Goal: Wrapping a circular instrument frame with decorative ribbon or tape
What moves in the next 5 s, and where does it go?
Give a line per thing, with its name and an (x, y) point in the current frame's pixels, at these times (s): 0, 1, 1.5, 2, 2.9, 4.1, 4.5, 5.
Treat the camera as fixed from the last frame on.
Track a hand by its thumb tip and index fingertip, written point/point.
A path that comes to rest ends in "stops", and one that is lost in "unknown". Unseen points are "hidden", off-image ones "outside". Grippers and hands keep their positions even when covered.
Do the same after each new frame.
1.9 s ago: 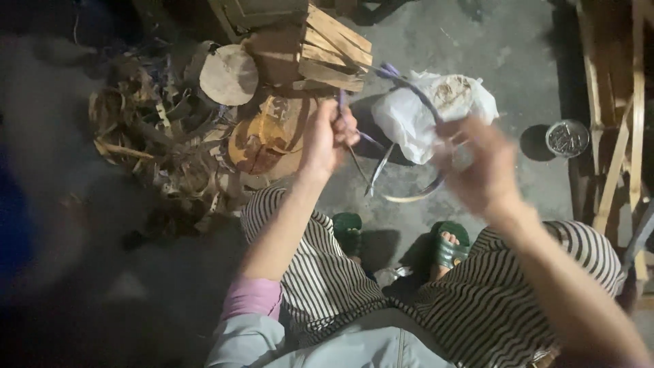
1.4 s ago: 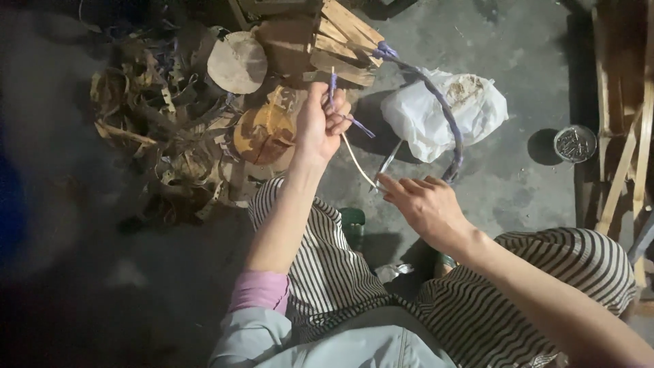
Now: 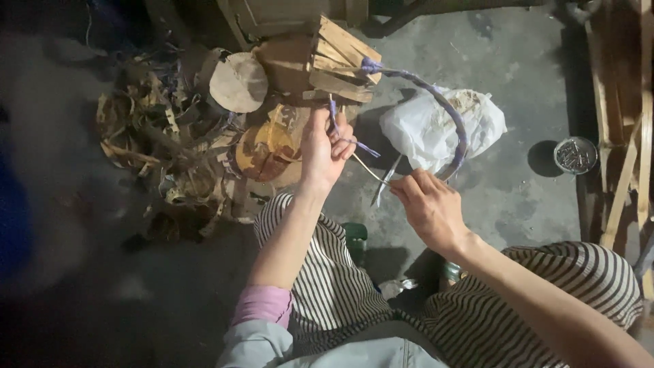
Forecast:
bamboo hoop wrapped with purple ribbon: (401, 131) (411, 216) (414, 189) (408, 156) (404, 139) (404, 139) (409, 163) (415, 162)
left hand: (330, 100)/(327, 132) (406, 140)/(385, 156) (402, 139)/(390, 156) (399, 135)/(390, 154) (387, 129)/(374, 152) (414, 156)/(428, 154) (419, 156)/(422, 151) (416, 146)/(415, 144)
right hand: (394, 187)/(396, 186) (437, 177)/(443, 121) (454, 149)/(458, 130) (412, 172)/(407, 178) (426, 148)/(439, 167) (437, 151)/(431, 141) (429, 161)/(426, 150) (427, 157)/(421, 146)

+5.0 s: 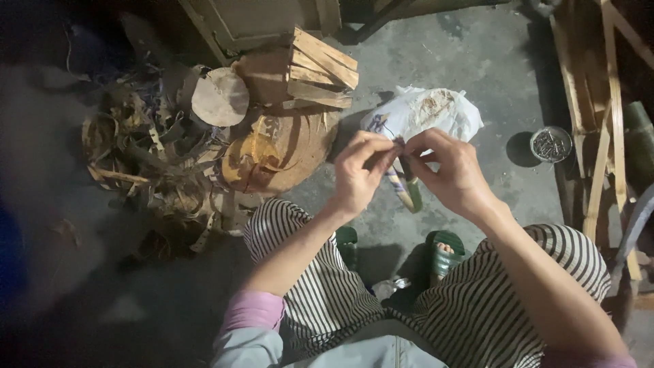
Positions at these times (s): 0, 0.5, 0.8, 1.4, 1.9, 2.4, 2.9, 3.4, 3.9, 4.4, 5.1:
bamboo hoop wrapped with purple ribbon: (399, 164) (399, 154) (395, 157) (397, 156) (390, 162) (395, 163) (394, 147) (392, 150) (405, 155) (429, 176) (416, 211)
left hand: (398, 148)/(397, 146) (394, 147)/(396, 142) (388, 152)/(398, 143) (390, 157)/(394, 149) (387, 153)/(391, 147) (388, 152)/(393, 145) (365, 140)/(374, 136) (387, 150)/(387, 154) (383, 136)/(375, 170) (366, 131)/(388, 127) (406, 168)/(402, 183)
right hand: (409, 158)/(403, 148) (406, 155)/(398, 150) (401, 157)/(395, 149) (404, 149)/(399, 142) (406, 151)/(403, 143) (404, 146)/(406, 142) (423, 129)/(420, 130) (405, 125)/(404, 127) (416, 124)/(418, 136) (452, 142)/(449, 142) (441, 164)/(429, 187)

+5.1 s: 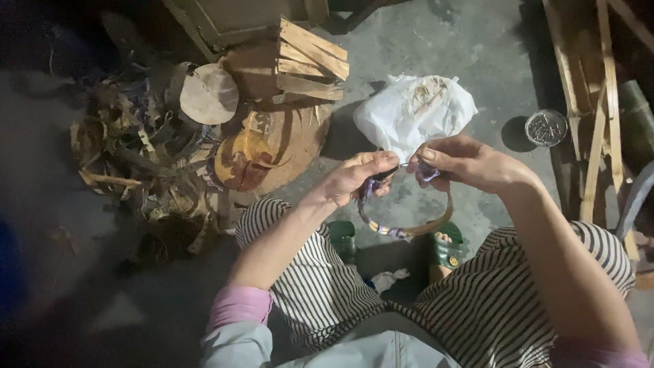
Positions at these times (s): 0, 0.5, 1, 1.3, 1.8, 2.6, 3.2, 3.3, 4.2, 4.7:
bamboo hoop wrapped with purple ribbon: (407, 199) (409, 224) (413, 243) (411, 242) (415, 243) (405, 218) (355, 130) (375, 129) (434, 127) (435, 126)
left hand: (394, 156)/(391, 171) (404, 184)/(390, 197) (410, 201)/(394, 209) (409, 201)/(394, 209) (409, 194)/(403, 213) (380, 162)/(380, 176) (271, 102)/(277, 114) (288, 99)/(296, 110) (346, 113)/(351, 133) (340, 110)/(344, 131)
right hand: (428, 150)/(418, 174) (426, 180)/(438, 209) (424, 196)/(438, 224) (428, 195)/(439, 221) (426, 191)/(443, 215) (446, 141)/(408, 163) (464, 138)/(422, 129) (486, 122)/(425, 129) (553, 75)/(536, 120) (551, 68)/(531, 116)

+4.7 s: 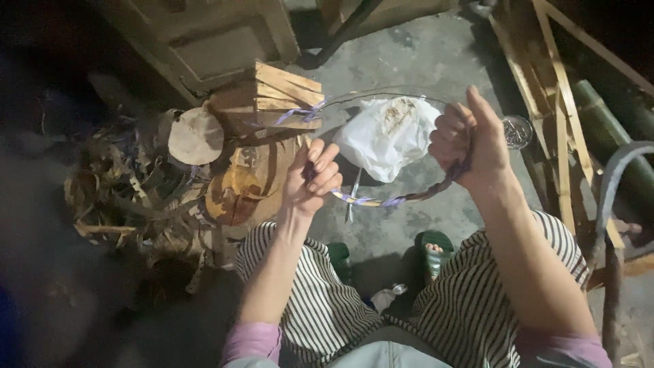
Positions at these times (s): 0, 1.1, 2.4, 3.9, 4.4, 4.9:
bamboo hoop wrapped with purple ribbon: (388, 146) (385, 155) (393, 173) (390, 174) (366, 176) (355, 156)
left hand: (302, 140)/(308, 159) (305, 149)/(313, 165) (317, 144)/(324, 167) (321, 151)/(331, 165) (339, 137)/(352, 145) (338, 138)/(353, 138)
right hand: (477, 86)/(470, 129) (465, 113)/(456, 130) (423, 127)/(447, 153) (430, 135)/(437, 157) (378, 154)/(374, 152) (347, 162)/(350, 175)

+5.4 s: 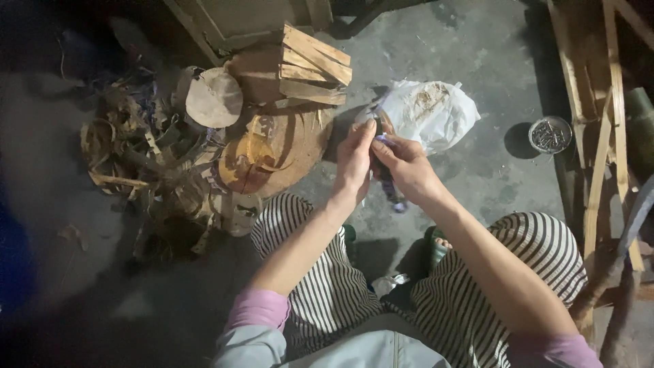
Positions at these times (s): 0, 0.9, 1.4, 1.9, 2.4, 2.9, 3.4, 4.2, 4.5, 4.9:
bamboo hoop wrapped with purple ribbon: (385, 151) (387, 138) (388, 133) (385, 135) (394, 147) (425, 118) (430, 113) (408, 180) (399, 175) (399, 155)
left hand: (373, 120)/(381, 127) (392, 137)/(403, 140) (391, 142)/(391, 133) (400, 151)/(401, 142) (373, 158)/(404, 144) (395, 171)/(394, 172) (366, 196)/(377, 182) (373, 251)/(365, 238) (381, 235)/(367, 235) (385, 212)/(372, 215)
right hand: (373, 136)/(372, 156) (390, 139)/(389, 163) (399, 147)/(396, 170) (393, 146)/(392, 172) (408, 162)/(416, 186) (411, 183)/(411, 181) (392, 196)/(397, 198) (394, 253)/(406, 251) (393, 238)/(412, 242) (400, 217)/(411, 222)

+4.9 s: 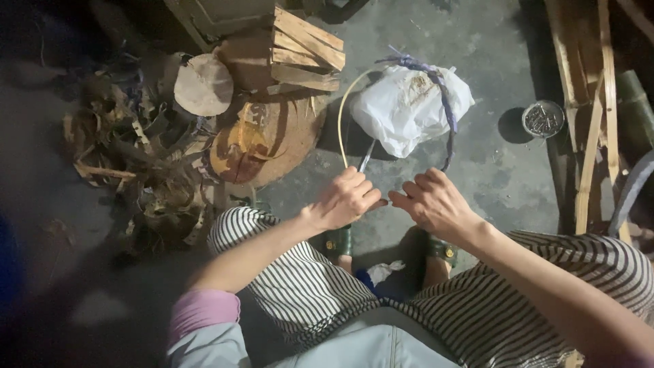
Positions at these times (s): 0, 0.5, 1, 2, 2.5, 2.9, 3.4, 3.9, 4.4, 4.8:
bamboo hoop wrapped with purple ribbon: (396, 133) (408, 118) (405, 124) (402, 126) (404, 127) (407, 113) (412, 109) (414, 123) (401, 146) (397, 149)
left hand: (382, 193)/(369, 196) (390, 186)/(374, 186) (382, 184)/(373, 188) (380, 185)/(378, 188) (379, 186)/(376, 190) (390, 182)/(374, 182) (393, 181)/(378, 180) (389, 191)/(376, 190) (371, 168)/(365, 160) (364, 139)/(357, 114)
right hand: (398, 196)/(409, 201) (410, 181)/(411, 186) (405, 183)/(414, 193) (403, 187)/(412, 193) (405, 187)/(410, 192) (405, 176)/(414, 183) (405, 181)/(408, 182) (406, 195)/(405, 193) (400, 210)/(394, 210) (397, 215)/(391, 213)

